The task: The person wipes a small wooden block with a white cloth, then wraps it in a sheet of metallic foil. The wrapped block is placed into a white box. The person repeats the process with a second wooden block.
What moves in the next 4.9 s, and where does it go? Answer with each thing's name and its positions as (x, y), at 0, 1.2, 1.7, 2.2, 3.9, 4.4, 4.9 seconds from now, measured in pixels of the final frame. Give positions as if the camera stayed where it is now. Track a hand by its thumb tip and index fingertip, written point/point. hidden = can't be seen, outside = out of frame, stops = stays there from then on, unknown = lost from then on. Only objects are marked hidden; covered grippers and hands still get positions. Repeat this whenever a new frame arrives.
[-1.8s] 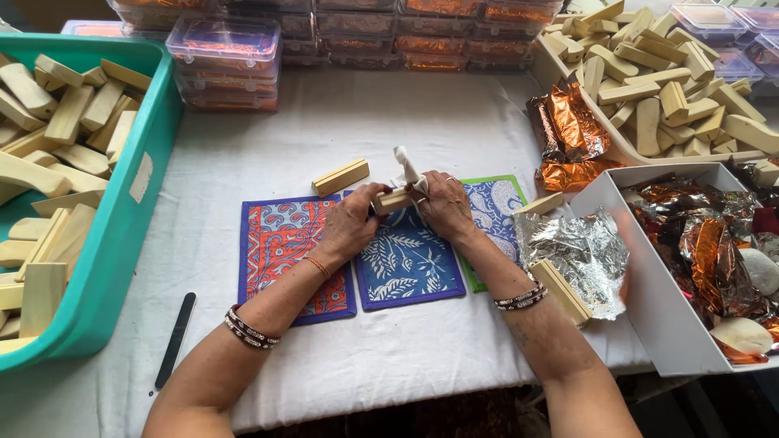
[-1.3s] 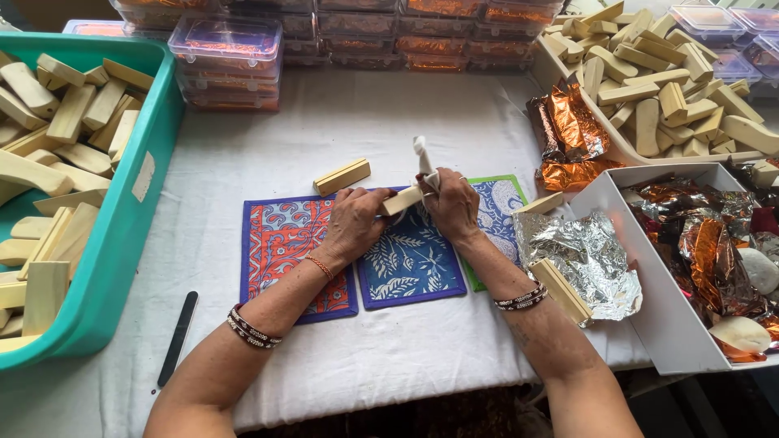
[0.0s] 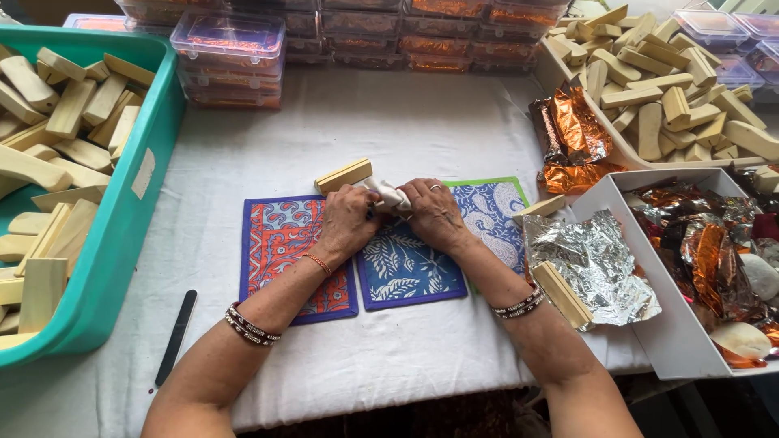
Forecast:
left hand: (379, 218)/(379, 200) outside outside outside unknown

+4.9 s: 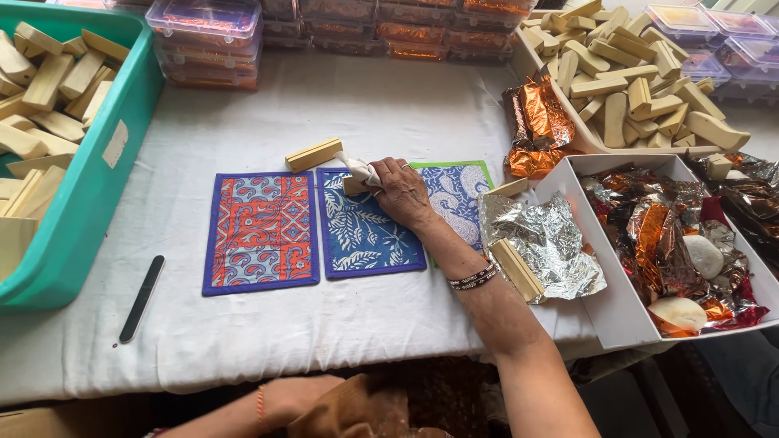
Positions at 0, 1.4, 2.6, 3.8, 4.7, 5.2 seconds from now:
small wooden block: (357, 185) (374, 181) (341, 160) (351, 172) (363, 181) (366, 181)
stack of wooden slats: (314, 155) (314, 155) (335, 145) (349, 161) hidden hidden
white cloth: (362, 170) (413, 150) (454, 155) stops
right hand: (370, 185)/(371, 168) (414, 163)/(420, 155) (390, 169)/(399, 137) (360, 187)/(360, 149) (364, 198)/(363, 162) (369, 196)/(367, 163)

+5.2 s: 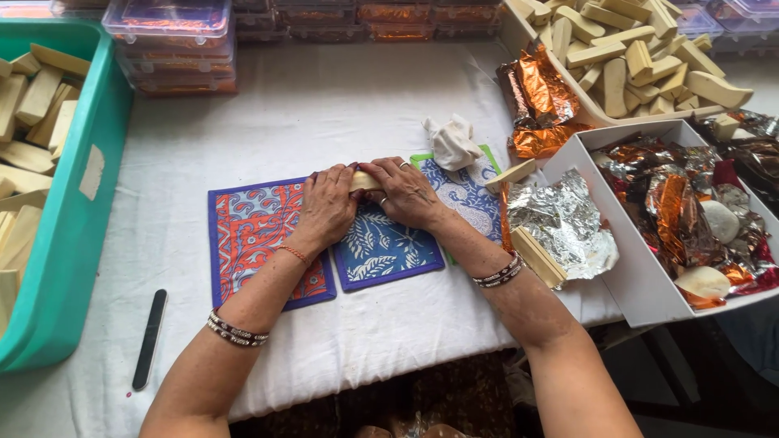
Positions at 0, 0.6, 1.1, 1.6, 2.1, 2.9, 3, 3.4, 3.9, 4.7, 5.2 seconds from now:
small wooden block: (364, 183) (375, 181) (374, 181) (375, 182) (375, 180) (349, 135) (352, 146) (351, 159) (349, 173) (393, 147) (346, 168)
white cloth: (452, 142) (452, 142) (452, 142) (452, 142) (452, 142) (452, 142) (452, 142) (446, 126) (467, 136) stops
silver and copper foil sheet: hidden hidden hidden (746, 132) (678, 87) (328, 171) (317, 144) (339, 180) (339, 180) (346, 174) (351, 141)
left hand: (359, 193)/(352, 163) (360, 192)/(353, 165) (362, 193)/(353, 167) (363, 193)/(353, 167) (356, 196)/(352, 165) (332, 155)/(311, 123) (341, 161)/(326, 135) (343, 170)/(330, 150) (350, 185)/(339, 153) (315, 177)/(325, 164) (375, 222)/(370, 203)
right hand: (369, 197)/(363, 163) (386, 177)/(385, 150) (632, 157)/(651, 126) (701, 122)/(704, 122) outside (345, 219)/(342, 210) (359, 201)/(359, 200) (437, 127)/(442, 123) (360, 189)/(348, 149) (391, 162)/(403, 139) (360, 176)/(364, 145)

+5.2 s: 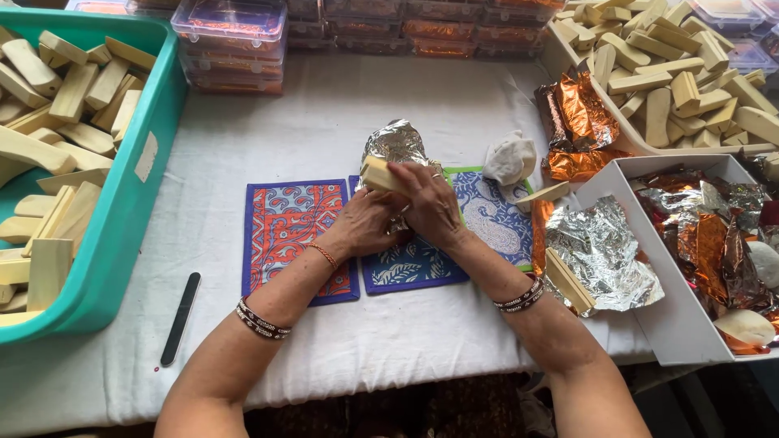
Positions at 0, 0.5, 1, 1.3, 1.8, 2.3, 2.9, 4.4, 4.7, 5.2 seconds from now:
small wooden block: (383, 176) (438, 154) (388, 168) (407, 167) (413, 163) (389, 177) (374, 193) (376, 188) (379, 186) (385, 183)
silver and copper foil sheet: (396, 152) (394, 164) (388, 149) (383, 156) (384, 155) (386, 155) (404, 170) (388, 153) (388, 153) (396, 153)
left hand: (405, 233)/(401, 213) (401, 224)/(384, 198) (400, 214)/(397, 200) (359, 187)/(370, 187) (378, 200)/(386, 202) (383, 207)/(383, 207) (407, 115)/(405, 111) (324, 157)/(312, 132) (358, 179)/(346, 149) (361, 213)/(369, 208)
right hand: (396, 186)/(404, 156) (434, 166)/(449, 146) (400, 182)/(404, 152) (412, 178)/(415, 156) (418, 175)/(421, 152) (407, 191)/(397, 165) (397, 207)/(382, 178) (398, 200)/(385, 173) (392, 202)/(387, 173) (406, 191)/(394, 169)

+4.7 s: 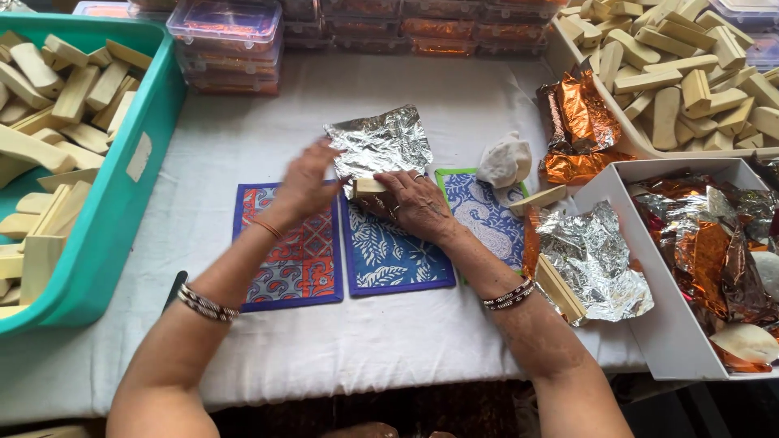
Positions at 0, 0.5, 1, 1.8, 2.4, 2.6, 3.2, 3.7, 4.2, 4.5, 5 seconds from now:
small wooden block: (370, 187) (376, 184) (378, 198) (393, 190) hidden hidden hidden hidden hidden hidden hidden
silver and copper foil sheet: (379, 152) (386, 154) (386, 154) (386, 152) (391, 153) (387, 153) (390, 154) (387, 162) (386, 161) (388, 159) (392, 171)
left hand: (350, 179)/(338, 149) (352, 214)/(359, 209) (359, 217)/(370, 185) (362, 200)/(376, 181) (369, 171)/(371, 174) (367, 171)/(365, 182) (387, 194)/(383, 181) (387, 201)/(383, 182) (377, 209)/(382, 181) (380, 199)/(373, 180) (377, 195)/(371, 183)
right hand: (383, 203)/(378, 174) (397, 192)/(385, 170) (390, 207)/(382, 181) (392, 190)/(387, 176) (402, 175)/(401, 174) (400, 172)/(400, 177) (402, 172)/(404, 179) (439, 159)/(444, 162) (397, 212)/(397, 184) (398, 200)/(398, 181) (402, 188)/(402, 182)

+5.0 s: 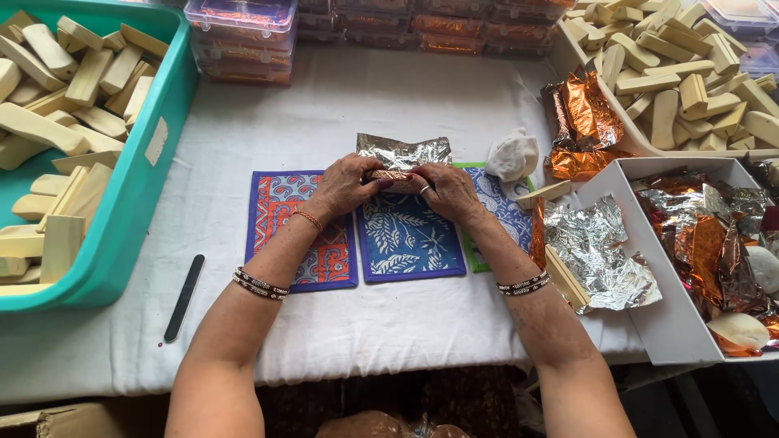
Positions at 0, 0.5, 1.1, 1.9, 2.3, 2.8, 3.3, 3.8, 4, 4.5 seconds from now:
silver and copper foil sheet: (403, 161) (400, 170) (400, 172) (396, 179) (399, 188) (395, 185) (395, 179) stops
left hand: (388, 184)/(381, 172) (386, 176)/(380, 176) (391, 199)/(390, 175) (390, 176)/(385, 173) (387, 177)/(380, 180) (394, 203)/(388, 180) (387, 188)/(386, 169) (386, 175)/(382, 172) (383, 173)/(386, 164) (377, 190)/(386, 167)
right hand: (412, 178)/(412, 172) (412, 170)/(418, 179) (403, 195)/(410, 170) (408, 177)/(413, 172) (409, 172)/(413, 175) (411, 177)/(418, 171) (406, 192)/(410, 168) (411, 174)/(417, 173) (417, 169)/(416, 164) (415, 184)/(417, 169)

